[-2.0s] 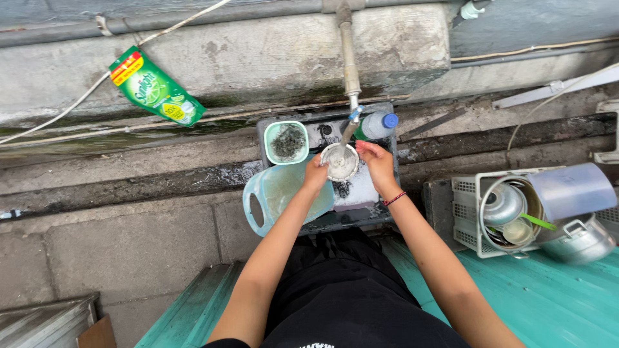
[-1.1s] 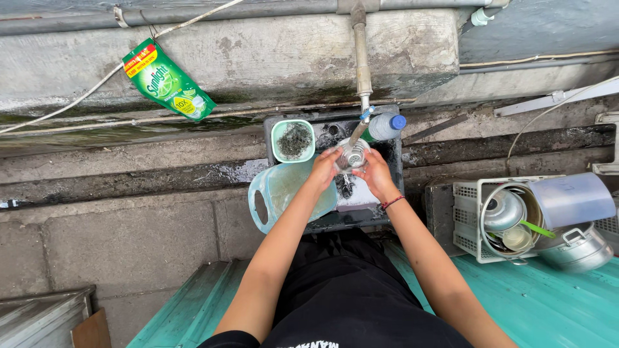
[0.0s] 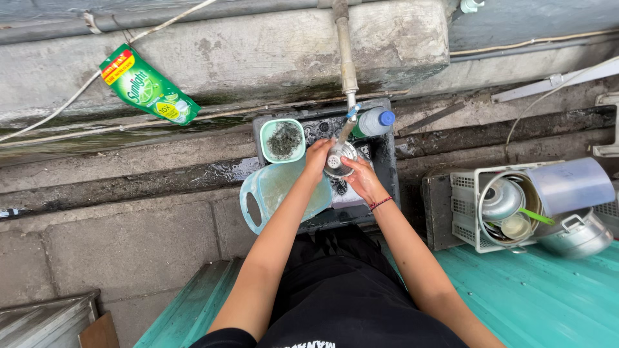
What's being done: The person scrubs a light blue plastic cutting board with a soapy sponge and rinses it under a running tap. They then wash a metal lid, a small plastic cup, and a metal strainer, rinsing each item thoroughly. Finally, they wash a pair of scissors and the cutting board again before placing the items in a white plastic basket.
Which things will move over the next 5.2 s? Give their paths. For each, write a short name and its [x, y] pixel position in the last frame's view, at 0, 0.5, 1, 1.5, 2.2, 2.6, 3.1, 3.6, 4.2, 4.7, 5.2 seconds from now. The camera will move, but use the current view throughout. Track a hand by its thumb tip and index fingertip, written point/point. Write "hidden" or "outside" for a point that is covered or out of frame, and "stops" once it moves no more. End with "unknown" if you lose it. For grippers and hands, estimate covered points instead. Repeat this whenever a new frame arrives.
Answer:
round metal strainer: [339, 159] [342, 158] [330, 160] [347, 155] [320, 154] [343, 162] [332, 156] [341, 154] [333, 158] [338, 161] [341, 153]
left hand: [331, 142]/[335, 145] [329, 145]/[335, 146] [322, 176]/[333, 163] [340, 147]/[342, 139] [312, 163]/[308, 151] [331, 150]/[336, 156] [324, 169]/[332, 149] [320, 152]/[326, 148] [312, 157]/[317, 157] [328, 161]/[330, 152] [331, 159]/[330, 145]
right hand: [344, 159]/[343, 153] [351, 138]/[348, 142] [335, 148]/[329, 144] [347, 163]/[359, 143] [331, 146]/[331, 144] [352, 164]/[354, 153] [342, 148]/[331, 148] [352, 154]/[345, 148] [349, 156]/[343, 149] [345, 160]/[348, 146] [346, 155]/[347, 147]

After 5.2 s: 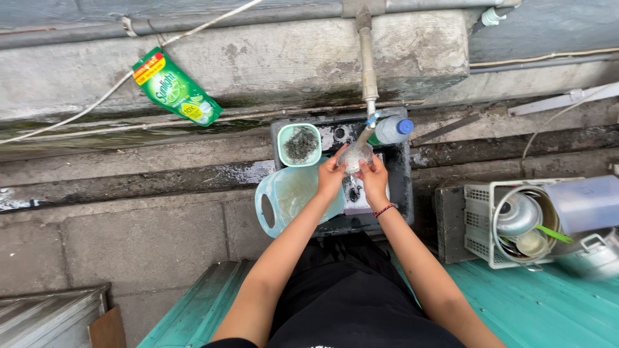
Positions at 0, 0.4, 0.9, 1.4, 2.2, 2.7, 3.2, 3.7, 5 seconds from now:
round metal strainer: [355, 159] [340, 161] [347, 169] [384, 174] [550, 224] [533, 211] stops
left hand: [346, 164]/[346, 150] [330, 166]/[334, 164] [337, 168]/[342, 169] [343, 158]/[352, 160] [350, 161]/[350, 166] [340, 170]/[341, 172] [344, 143]/[347, 146] [312, 189]/[316, 181] [303, 204]/[306, 198]
right hand: [361, 161]/[362, 153] [354, 158]/[353, 153] [365, 194]/[356, 186] [421, 188]/[422, 182] [578, 226]/[584, 220] [569, 227]/[575, 228] [476, 204]/[475, 200] [335, 149]/[334, 156] [329, 143]/[332, 131]

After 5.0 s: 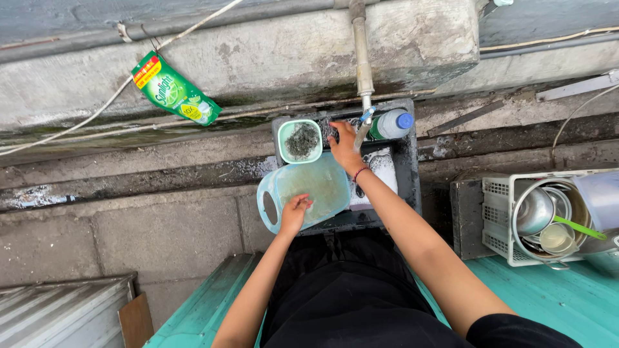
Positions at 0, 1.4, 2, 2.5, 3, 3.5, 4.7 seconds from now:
black-handled scissors: hidden [357, 176] [353, 151] [349, 174] [350, 158] [346, 145] [358, 159]
left hand: [305, 200]/[308, 195] [352, 187]/[360, 179] [350, 154]/[355, 151] [344, 180]/[353, 175] [339, 153]/[349, 158] [336, 149]/[345, 149] [354, 147]/[364, 144]
right hand: [330, 138]/[332, 125] [361, 179]/[355, 175] [350, 149]/[350, 143] [345, 151]/[343, 151] [364, 148]/[362, 136] [357, 151]/[352, 146] [349, 170]/[353, 155]

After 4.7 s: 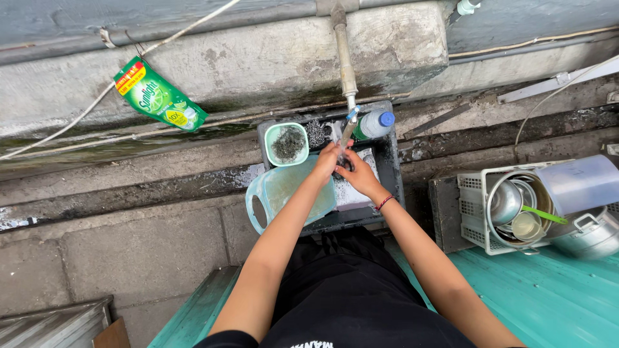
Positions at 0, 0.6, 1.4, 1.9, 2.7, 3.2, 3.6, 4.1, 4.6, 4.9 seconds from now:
black-handled scissors: [343, 159] [331, 182] [336, 161] [299, 179] [264, 183] [268, 224] [277, 231] [247, 204] [228, 203] [220, 208]
light blue plastic cutting board: [289, 195] [289, 195] [289, 195] [289, 195] [325, 205] [320, 203] [322, 202] [298, 194] stops
purple knife: [355, 205] [355, 205] [355, 205] [355, 205] [342, 181] [335, 167] [330, 162] [338, 167] [337, 152] [336, 168]
left hand: [340, 147]/[349, 144] [331, 156]/[339, 154] [330, 147]/[335, 145] [290, 166]/[298, 161] [250, 172]/[257, 165] [276, 231]/[268, 232] [290, 231]/[284, 238] [262, 202]/[254, 201] [240, 191]/[235, 191] [230, 199]/[225, 199]
right hand: [338, 168]/[340, 154] [328, 136]/[332, 130] [355, 205]/[362, 200] [353, 218]/[362, 204] [354, 171]/[363, 168] [320, 152]/[321, 152] [335, 140]/[328, 141] [341, 145]/[335, 149] [331, 158]/[330, 146] [336, 155]/[332, 153]

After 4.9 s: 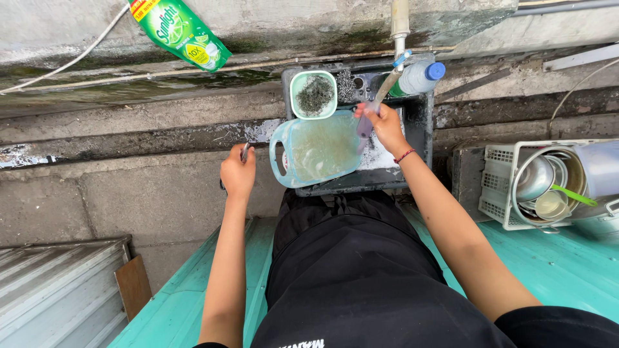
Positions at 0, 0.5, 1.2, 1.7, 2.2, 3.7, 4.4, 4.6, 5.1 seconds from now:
black-handled scissors: [242, 158] [241, 159] [240, 166] [240, 162] [238, 163] [303, 143] [362, 141] [360, 135] [309, 121]
purple knife: [366, 125] [369, 126] [366, 130] [363, 128] [373, 137] [363, 132] [378, 124] [372, 118] [301, 105]
left hand: [252, 149]/[247, 149] [250, 151]/[245, 150] [247, 159]/[242, 157] [248, 155]/[243, 153] [246, 155]/[242, 154] [299, 129]/[306, 126] [377, 112]/[383, 110] [372, 111]/[379, 107] [297, 106]/[303, 98]
right hand: [367, 111]/[362, 108] [379, 104]/[375, 104] [366, 113]/[360, 110] [372, 114]/[369, 111] [370, 98]/[375, 89] [364, 117]/[360, 115] [387, 103]/[387, 101] [388, 102]/[384, 93] [363, 113]/[360, 112]

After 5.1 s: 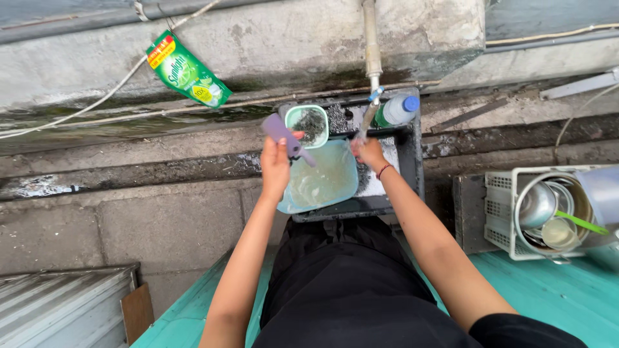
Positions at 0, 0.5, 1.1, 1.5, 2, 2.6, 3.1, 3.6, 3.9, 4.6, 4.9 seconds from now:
black-handled scissors: [293, 152] [249, 163] [203, 175] [204, 167] [236, 138] hidden hidden hidden hidden hidden hidden
light blue plastic cutting board: [315, 178] [314, 178] [372, 182] [385, 179] [407, 175] [393, 166] [378, 154] [405, 167] [416, 171] [428, 172] [424, 170]
purple knife: [287, 138] [214, 150] [194, 165] [190, 157] [230, 125] [295, 118] [316, 119] [341, 120] [349, 117] [347, 125] [345, 126]
left hand: [282, 139]/[288, 132] [209, 151]/[211, 141] [186, 163]/[188, 155] [183, 155]/[181, 148] [225, 125]/[220, 114] [292, 129]/[305, 123] [322, 138]/[319, 132] [337, 138]/[344, 131] [348, 135]/[353, 129] [357, 131]/[358, 127] [356, 128]/[356, 124]
right hand: [353, 145]/[351, 144] [359, 167]/[357, 183] [423, 195]/[421, 189] [441, 202]/[438, 194] [467, 202]/[465, 194] [451, 192]/[445, 181] [434, 172]/[428, 161] [461, 196]/[454, 182] [473, 207]/[469, 194] [487, 213]/[481, 202] [482, 209]/[475, 200]

